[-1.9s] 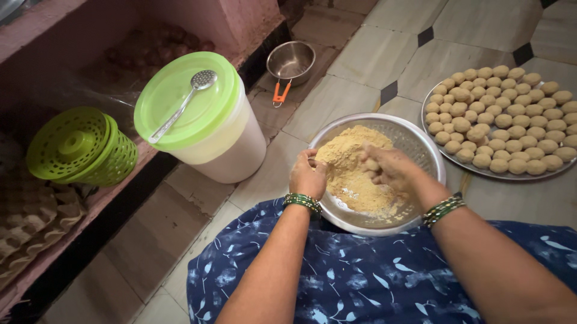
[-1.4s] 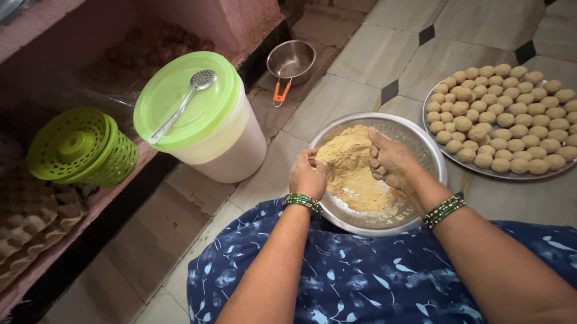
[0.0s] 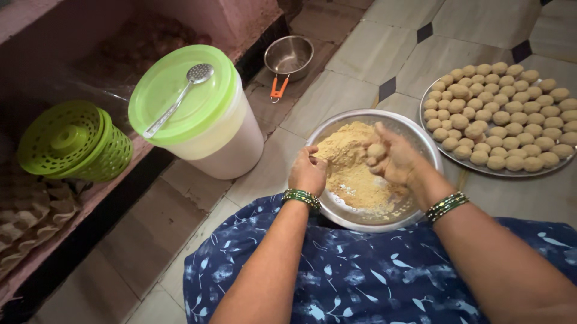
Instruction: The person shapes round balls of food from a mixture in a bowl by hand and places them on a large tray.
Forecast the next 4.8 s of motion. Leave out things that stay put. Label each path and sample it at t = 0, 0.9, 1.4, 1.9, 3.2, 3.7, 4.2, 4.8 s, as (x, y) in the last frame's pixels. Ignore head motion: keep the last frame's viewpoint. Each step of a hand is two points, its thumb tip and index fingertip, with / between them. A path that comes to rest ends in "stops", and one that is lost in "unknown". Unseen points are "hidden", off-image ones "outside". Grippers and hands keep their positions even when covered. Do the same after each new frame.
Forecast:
round tan dough ball (laddu): (376, 151) (374, 155) (367, 157) hidden (368, 146) (375, 143) (382, 140) (370, 154)
right hand: (379, 124)/(367, 146) (368, 131)/(366, 150) (360, 142)/(359, 157) (379, 120)/(381, 145) (371, 130)/(358, 142) (375, 127)/(379, 147) (387, 117)/(371, 134) (366, 138)/(360, 151)

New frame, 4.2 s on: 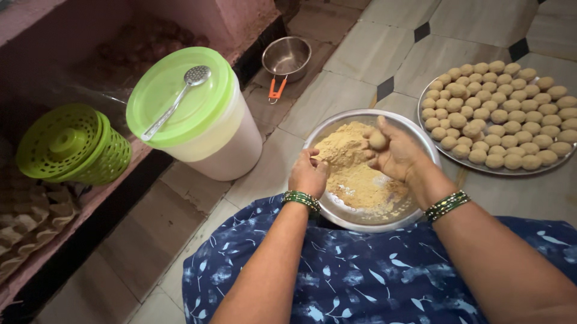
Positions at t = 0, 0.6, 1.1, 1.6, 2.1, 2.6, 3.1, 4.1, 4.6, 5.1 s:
round tan dough ball (laddu): (378, 140) (366, 155) (372, 148) (364, 143) (368, 141) (371, 138) (367, 146) (359, 160) (368, 150) (378, 142)
right hand: (382, 117)/(367, 135) (362, 138)/(356, 152) (365, 123)/(373, 147) (366, 132)/(355, 142) (374, 123)/(378, 147) (376, 118)/(362, 136) (366, 132)/(370, 154) (355, 146)/(351, 158) (364, 129)/(370, 149) (380, 117)/(367, 139)

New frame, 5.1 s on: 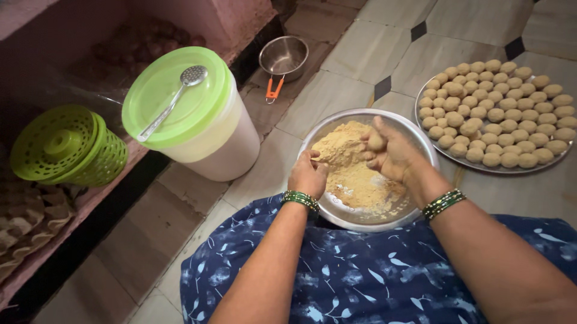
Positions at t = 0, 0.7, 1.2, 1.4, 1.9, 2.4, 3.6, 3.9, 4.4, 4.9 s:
round tan dough ball (laddu): (376, 141) (349, 156) (366, 151) (361, 160) (375, 152) (353, 163) (362, 152) (355, 161) (363, 153) (355, 146)
right hand: (378, 117)/(365, 138) (353, 146)/(345, 153) (360, 130)/(366, 151) (355, 139)/(360, 159) (367, 123)/(368, 144) (345, 152)/(350, 164) (355, 129)/(363, 152) (349, 144)/(355, 162) (353, 133)/(364, 153) (356, 135)/(349, 145)

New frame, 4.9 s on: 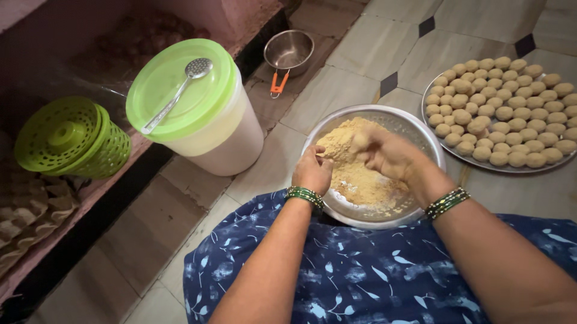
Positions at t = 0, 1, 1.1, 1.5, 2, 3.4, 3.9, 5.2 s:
round tan dough ball (laddu): (362, 140) (379, 147) (373, 145) (358, 157) (364, 152) (371, 153) (356, 151) (362, 154)
right hand: (363, 129)/(355, 140) (377, 118)/(369, 141) (368, 120)/(373, 144) (355, 148)/(349, 151) (360, 132)/(371, 153) (361, 125)/(365, 145) (359, 138)/(350, 144) (354, 137)/(365, 156)

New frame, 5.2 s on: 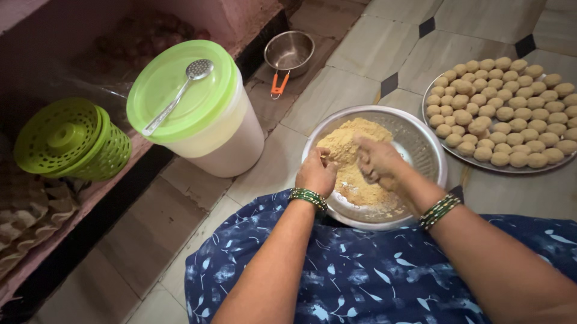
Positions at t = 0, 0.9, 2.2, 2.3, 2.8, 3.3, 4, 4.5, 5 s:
round tan dough ball (laddu): (363, 156) (365, 158) (371, 157) (366, 154) (362, 143) (361, 164) (363, 158) (369, 148) (353, 171)
right hand: (356, 138)/(366, 157) (357, 137)/(365, 159) (367, 128)/(365, 150) (361, 129)/(370, 155) (368, 129)/(357, 142) (353, 147)/(364, 166) (356, 138)/(370, 160) (372, 127)/(360, 145) (341, 157)/(349, 170)

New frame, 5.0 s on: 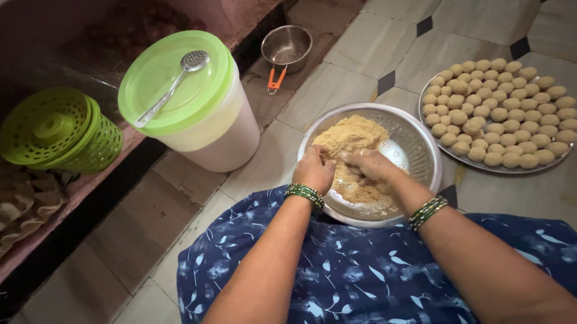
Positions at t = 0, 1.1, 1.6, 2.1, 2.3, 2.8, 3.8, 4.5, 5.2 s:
round tan dough ball (laddu): (352, 167) (373, 147) (353, 158) (367, 150) (357, 165) (373, 145) (387, 115) (484, 68) hidden
left hand: (333, 162)/(325, 152) (333, 162)/(327, 152) (335, 161)/(329, 152) (337, 160)/(330, 150) (336, 161)/(330, 151) (336, 158)/(330, 148) (340, 154)/(333, 143) (339, 159)/(335, 145) (334, 140)/(328, 135)
right hand: (341, 153)/(349, 167) (374, 123)/(366, 140) (348, 147)/(350, 158) (360, 132)/(373, 151) (344, 149)/(352, 161) (368, 125)/(376, 144) (380, 113)/(380, 112) (479, 54)/(476, 58) (431, 65)/(432, 65)

